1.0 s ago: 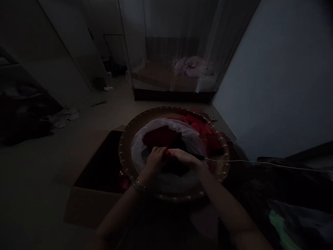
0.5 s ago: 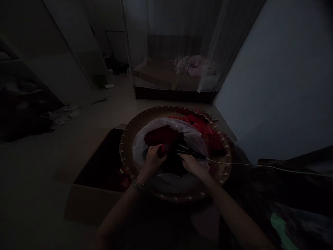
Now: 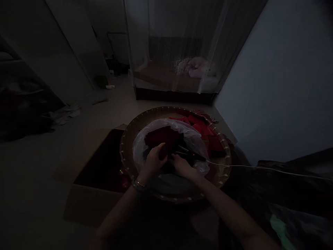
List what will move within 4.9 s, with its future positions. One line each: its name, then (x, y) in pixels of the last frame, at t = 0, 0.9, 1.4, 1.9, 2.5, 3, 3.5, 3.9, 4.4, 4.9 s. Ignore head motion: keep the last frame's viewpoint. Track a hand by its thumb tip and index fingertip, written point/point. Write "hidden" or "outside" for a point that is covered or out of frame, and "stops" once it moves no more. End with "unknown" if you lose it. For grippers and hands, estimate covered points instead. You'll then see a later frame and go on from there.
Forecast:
red foil pouch: (163, 151) (161, 151) (162, 151) (161, 150) (166, 148) (165, 149) (164, 148) (165, 147) (167, 146) (168, 146)
left hand: (165, 156)/(164, 143) (162, 152)/(163, 145) (160, 148)/(162, 146) (159, 150)/(161, 148) (163, 146)/(166, 145) stops
right hand: (175, 168)/(167, 162) (177, 162)/(173, 155) (180, 148)/(177, 147) (179, 149)/(176, 146) (184, 141)/(181, 139) (175, 144)/(174, 139) (171, 150)/(166, 148) (172, 152)/(168, 150) (173, 147)/(168, 146) (172, 148)/(170, 142)

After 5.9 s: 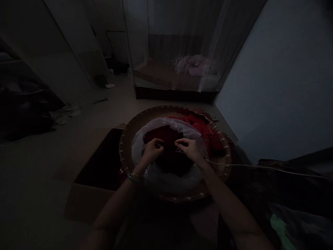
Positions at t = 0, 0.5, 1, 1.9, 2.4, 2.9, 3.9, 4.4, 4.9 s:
red foil pouch: (168, 147) (169, 148) (170, 150) (172, 152) (171, 154) (172, 154) (170, 150) (167, 148) (166, 149)
black corded heat sealer: (199, 157) (199, 157) (199, 157) (199, 157) (199, 157) (199, 157) (199, 157) (190, 152) (192, 147)
left hand: (162, 148)/(163, 143) (170, 154)/(167, 143) (169, 161)/(170, 156) (169, 162)/(170, 156) (173, 165)/(173, 160) (173, 165)/(174, 158) (173, 153)/(172, 150) stops
right hand: (177, 144)/(174, 143) (174, 144)/(173, 144) (181, 140)/(179, 135) (172, 157)/(172, 153) (172, 158)/(172, 157) (175, 155)/(176, 156) (171, 147)/(173, 149) (183, 154)/(181, 144) (187, 152)/(187, 144)

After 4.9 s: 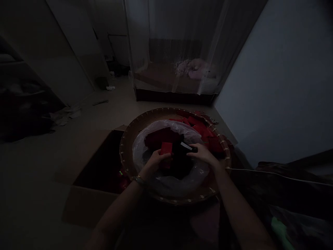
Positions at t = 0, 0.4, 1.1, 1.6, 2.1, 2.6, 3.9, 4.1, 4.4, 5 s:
red foil pouch: (166, 151) (170, 154) (175, 155) (174, 155) (175, 153) (173, 150) (171, 162) (170, 162) (144, 139) hidden
black corded heat sealer: (192, 149) (182, 148) (188, 146) (188, 145) (187, 143) (191, 148) (195, 162) stops
left hand: (172, 154)/(171, 152) (177, 158)/(174, 155) (177, 165)/(176, 159) (176, 165)/(176, 159) (176, 164)/(175, 159) (174, 161)/(173, 156) (171, 148)/(170, 155) (167, 146)/(169, 152) (163, 149)/(163, 147) (162, 154)/(163, 146)
right hand: (187, 154)/(187, 146) (177, 153)/(176, 148) (181, 150)/(180, 146) (183, 150)/(182, 145) (183, 148)/(183, 143) (186, 152)/(185, 147) (173, 151)/(176, 154) (173, 153)/(175, 154) (165, 138)/(163, 134) (167, 148)/(169, 138)

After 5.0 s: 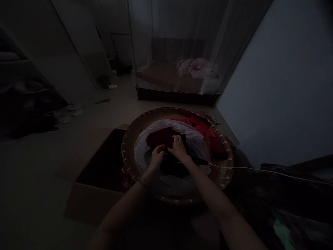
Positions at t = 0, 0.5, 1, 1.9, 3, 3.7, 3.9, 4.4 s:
red foil pouch: (166, 138) (172, 143) (173, 146) (177, 146) (172, 152) (167, 151) (166, 152) (164, 151)
left hand: (164, 153)/(165, 145) (164, 149)/(164, 144) (165, 148)/(164, 144) (155, 136)/(157, 130) (164, 151)/(164, 142) (168, 158)/(167, 148) (168, 157)/(166, 148) (166, 154)/(163, 147)
right hand: (169, 147)/(172, 137) (180, 139)/(178, 138) (182, 143)/(181, 142) (185, 144)/(185, 150) (177, 149)/(171, 149) (184, 161)/(183, 167) (182, 159)/(177, 159) (170, 156)/(166, 153)

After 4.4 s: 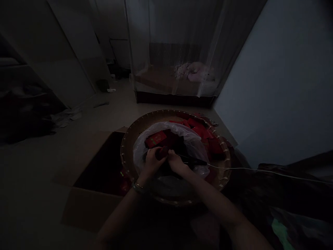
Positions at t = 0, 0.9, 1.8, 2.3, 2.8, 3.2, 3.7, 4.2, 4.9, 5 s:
right hand: (169, 158)/(164, 155) (179, 150)/(176, 148) (185, 145)/(180, 143) (185, 147)/(181, 144) (186, 144)/(180, 140) (188, 139)/(181, 136) (184, 138)/(173, 138) (182, 142)/(176, 138) (172, 159)/(170, 159) (172, 158)/(170, 157)

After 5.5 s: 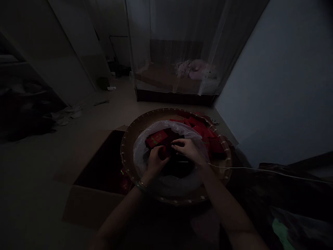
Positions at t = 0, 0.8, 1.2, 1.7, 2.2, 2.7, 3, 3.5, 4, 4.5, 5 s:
red foil pouch: (163, 153) (164, 153) (164, 153) (165, 152) (169, 155) (169, 154) stops
left hand: (168, 156)/(164, 147) (169, 157)/(165, 148) (167, 156)/(164, 147) (168, 156)/(165, 147) (166, 154)/(167, 154) (166, 153)/(167, 154) (164, 152)/(166, 153) (164, 153)/(165, 153) (164, 153)/(166, 153) (164, 152)/(165, 153) (173, 159)/(170, 151)
right hand: (172, 147)/(171, 143) (171, 151)/(167, 148) (169, 151)/(165, 151) (172, 150)/(170, 150) (176, 153)/(171, 150) (172, 151)/(170, 151) (178, 149)/(175, 144) (176, 150)/(173, 148) (176, 147)/(173, 146) (175, 143)/(170, 143) (175, 147)/(173, 144)

